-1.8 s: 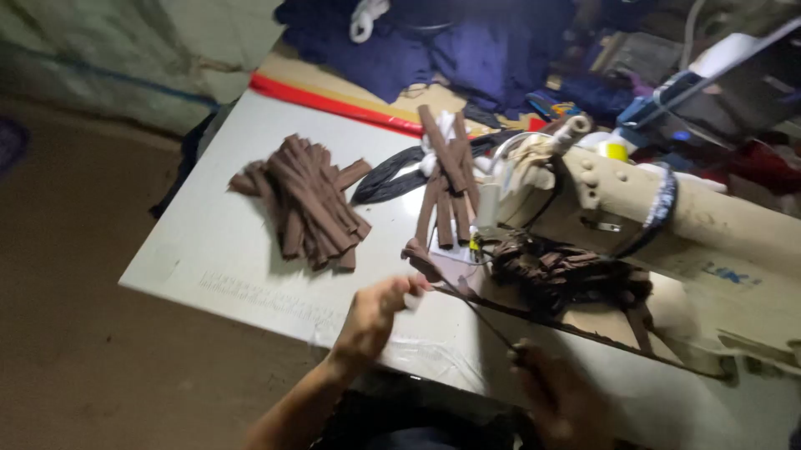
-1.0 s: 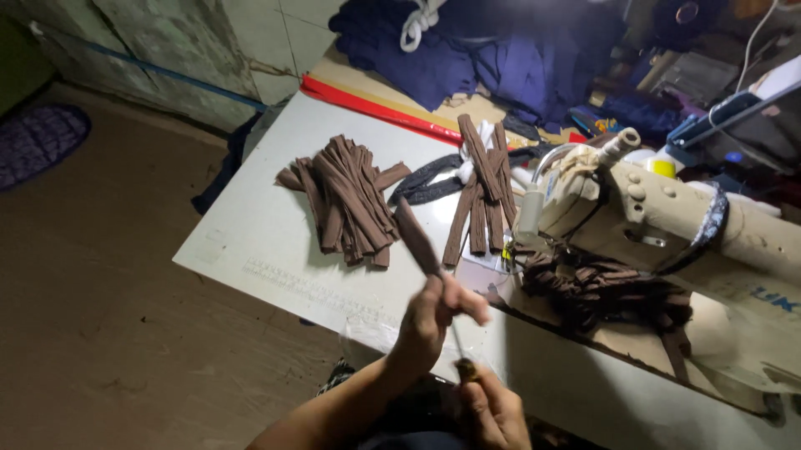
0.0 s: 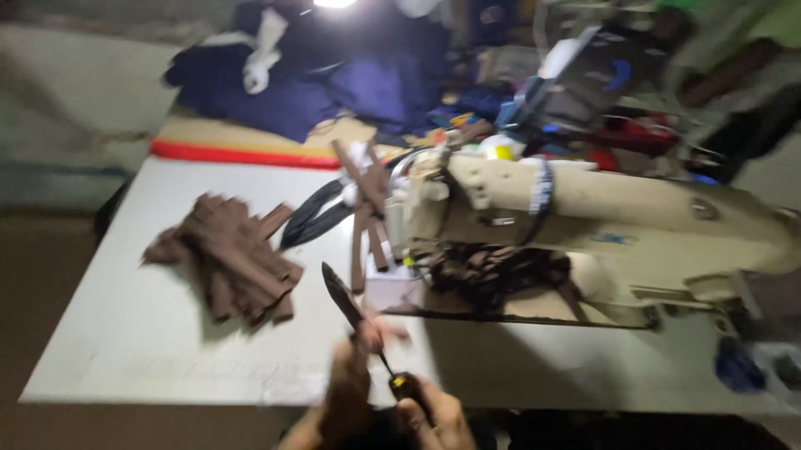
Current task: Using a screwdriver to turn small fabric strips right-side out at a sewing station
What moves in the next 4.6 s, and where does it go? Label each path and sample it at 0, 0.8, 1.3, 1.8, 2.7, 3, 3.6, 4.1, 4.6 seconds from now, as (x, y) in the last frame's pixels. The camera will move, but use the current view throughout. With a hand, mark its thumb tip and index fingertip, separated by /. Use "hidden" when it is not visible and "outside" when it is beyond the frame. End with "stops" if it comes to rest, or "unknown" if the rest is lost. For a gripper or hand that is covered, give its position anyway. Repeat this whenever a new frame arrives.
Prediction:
screwdriver with yellow and black handle: (392, 373) (371, 389) (366, 380) (359, 358) (288, 391) (339, 371) (369, 346) (380, 364) (392, 373)
brown fabric strip: (347, 304) (305, 319) (311, 325) (334, 336) (250, 401) (332, 378) (355, 258) (361, 216) (361, 216)
left hand: (353, 329)/(384, 344) (285, 310)/(327, 320) (309, 339)/(339, 339) (330, 348)/(361, 354) outside outside (345, 235)/(358, 227) (217, 249)/(235, 239) (237, 267)/(235, 258)
right hand: (404, 405)/(393, 382) (384, 410)/(378, 387) (376, 404)/(372, 382) (376, 393)/(368, 368) (284, 432)/(292, 404) (338, 422)/(351, 395) (353, 386)/(356, 365) (367, 411)/(368, 387) (380, 409)/(379, 401)

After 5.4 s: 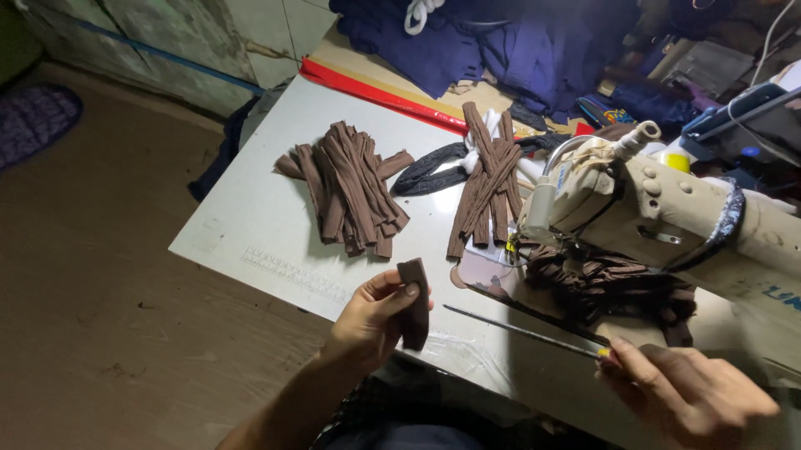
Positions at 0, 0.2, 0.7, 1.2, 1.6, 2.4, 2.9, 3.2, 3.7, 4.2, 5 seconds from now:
screwdriver with yellow and black handle: (582, 351) (574, 340) (569, 338) (583, 359) (593, 369) (511, 334) (457, 346) (457, 340) (479, 322) (463, 324) (479, 324)
brown fabric strip: (414, 304) (416, 316) (418, 305) (441, 342) (437, 346) (436, 250) (402, 242) (418, 233) (454, 262) (448, 263) (471, 294)
left hand: (414, 292)/(412, 275) (418, 296)/(421, 269) (420, 299)/(423, 271) (450, 347)/(454, 333) (453, 342)/(471, 326) (447, 253)/(461, 250) (390, 230)/(417, 237) (429, 269)/(466, 301) (466, 294)/(487, 311) (436, 252)/(467, 275) (470, 301)/(487, 311)
right hand: (603, 366)/(615, 339) (598, 348)/(608, 325) (591, 355)/(599, 323) (613, 373)/(616, 342) (614, 379)/(621, 357) (521, 365)/(524, 337) (464, 378)/(467, 348) (461, 366)/(456, 342) (472, 354)/(474, 328) (466, 357)/(464, 331) (471, 352)/(469, 331)

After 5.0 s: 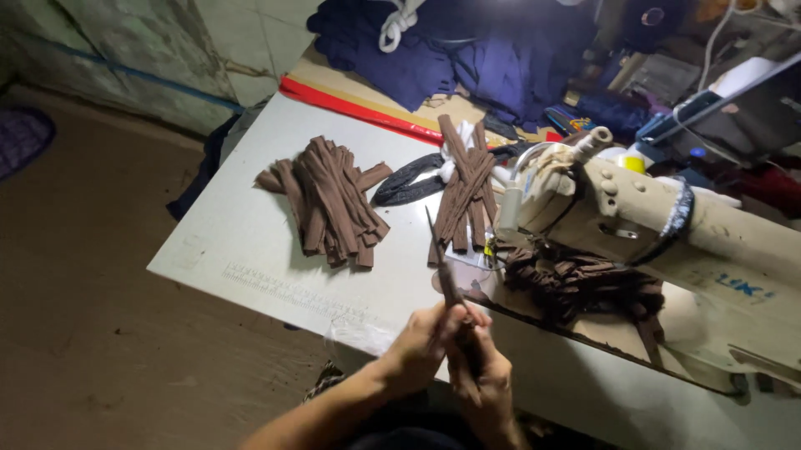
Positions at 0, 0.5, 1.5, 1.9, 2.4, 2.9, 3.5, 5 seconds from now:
screwdriver with yellow and black handle: (461, 323) (496, 339) (443, 354) (430, 389) (478, 383) (452, 381) (498, 371) (590, 334)
brown fabric strip: (452, 295) (441, 326) (373, 311) (325, 225) (471, 201) stops
brown fabric strip: hidden hidden hidden hidden hidden (356, 206) (378, 267) (428, 309)
left hand: (450, 300)/(468, 310) (457, 339)/(489, 323) (372, 315)/(382, 307) (344, 255)/(354, 249) (407, 165)/(414, 174) (357, 220)/(373, 219) (374, 275)/(381, 266) (430, 300)/(412, 286)
right hand: (454, 350)/(451, 330) (452, 363)/(464, 353) (421, 385)/(412, 372) (408, 404)/(415, 407) (444, 401)/(461, 402) (430, 407)/(425, 385) (506, 408)/(499, 373) (616, 344)/(627, 316)

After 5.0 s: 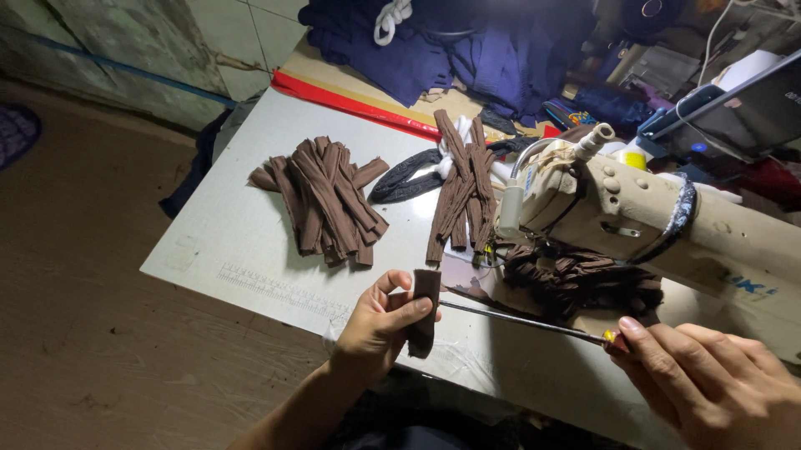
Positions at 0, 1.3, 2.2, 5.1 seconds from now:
screwdriver with yellow and black handle: (588, 337) (581, 388) (538, 365) (469, 390)
brown fabric strip: (424, 312) (451, 380) (443, 340) (410, 294)
left hand: (426, 304)/(407, 289) (475, 376)/(475, 369) (464, 364)/(470, 356) (410, 285)/(423, 328)
right hand: (614, 348)/(625, 320) (614, 403)/(611, 370) (552, 370)/(561, 347) outside

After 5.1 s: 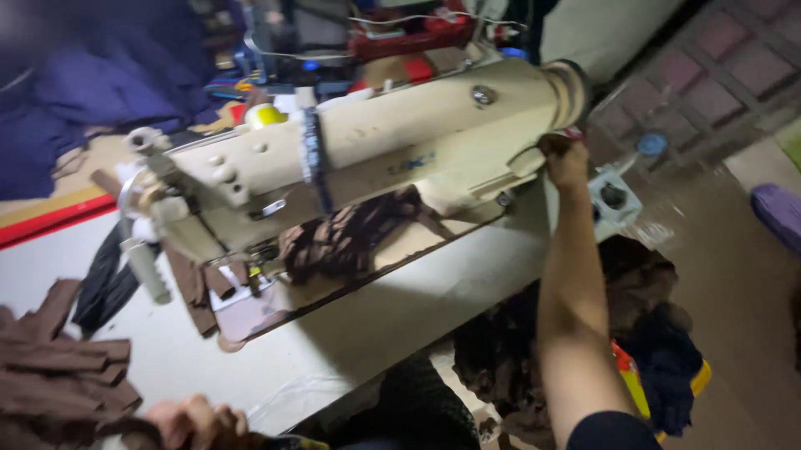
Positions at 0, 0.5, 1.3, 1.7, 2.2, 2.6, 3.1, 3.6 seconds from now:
screwdriver with yellow and black handle: (282, 441) (276, 444) (238, 430) (272, 400) (245, 429) (243, 415) (264, 391) (263, 443)
brown fabric strip: (131, 432) (136, 423) (157, 366) (203, 356) (170, 387) (210, 370) (272, 425) hidden
left hand: (127, 422)/(178, 446) (131, 436)/(183, 441) (132, 403)/(175, 397) (80, 424)/(131, 377) outside/(99, 426) outside/(176, 427) outside outside
right hand: (543, 144)/(543, 139) (541, 144)/(544, 139) (333, 431)/(317, 365) (295, 426)/(287, 403) (273, 449)/(258, 425) (269, 439)/(256, 419) outside/(266, 444) outside

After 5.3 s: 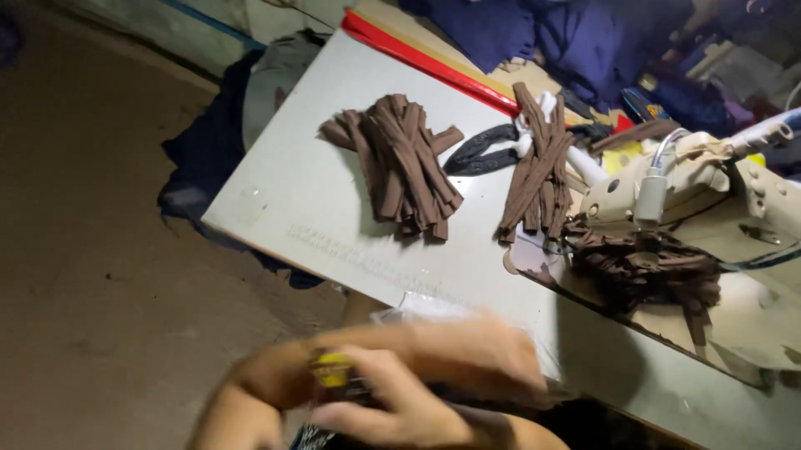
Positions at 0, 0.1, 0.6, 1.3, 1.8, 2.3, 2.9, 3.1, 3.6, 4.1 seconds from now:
screwdriver with yellow and black handle: (329, 366) (392, 326) (495, 306) (638, 317) (625, 299) (623, 297) (639, 299) (622, 303) (639, 323) (627, 319)
brown fabric strip: hidden hidden (436, 171) (492, 289) (491, 282) (497, 286) (506, 293) (512, 294) (506, 304) (492, 304)
left hand: (512, 343)/(504, 335) (465, 255)/(474, 263) (449, 183)/(463, 171) (506, 270)/(501, 245) (497, 255)/(485, 240) (503, 261)/(489, 245) (542, 289)/(540, 280) (538, 285)/(551, 273) (531, 284)/(525, 280) (522, 295)/(524, 286)
right hand: (321, 387)/(321, 346) (382, 387)/(385, 364) (488, 357)/(486, 349) (649, 335)/(668, 319) (640, 302)/(658, 284) (639, 303)/(659, 285) (658, 304)/(671, 288) (647, 307)/(659, 302) (650, 330)/(669, 318) (642, 325)/(659, 311)

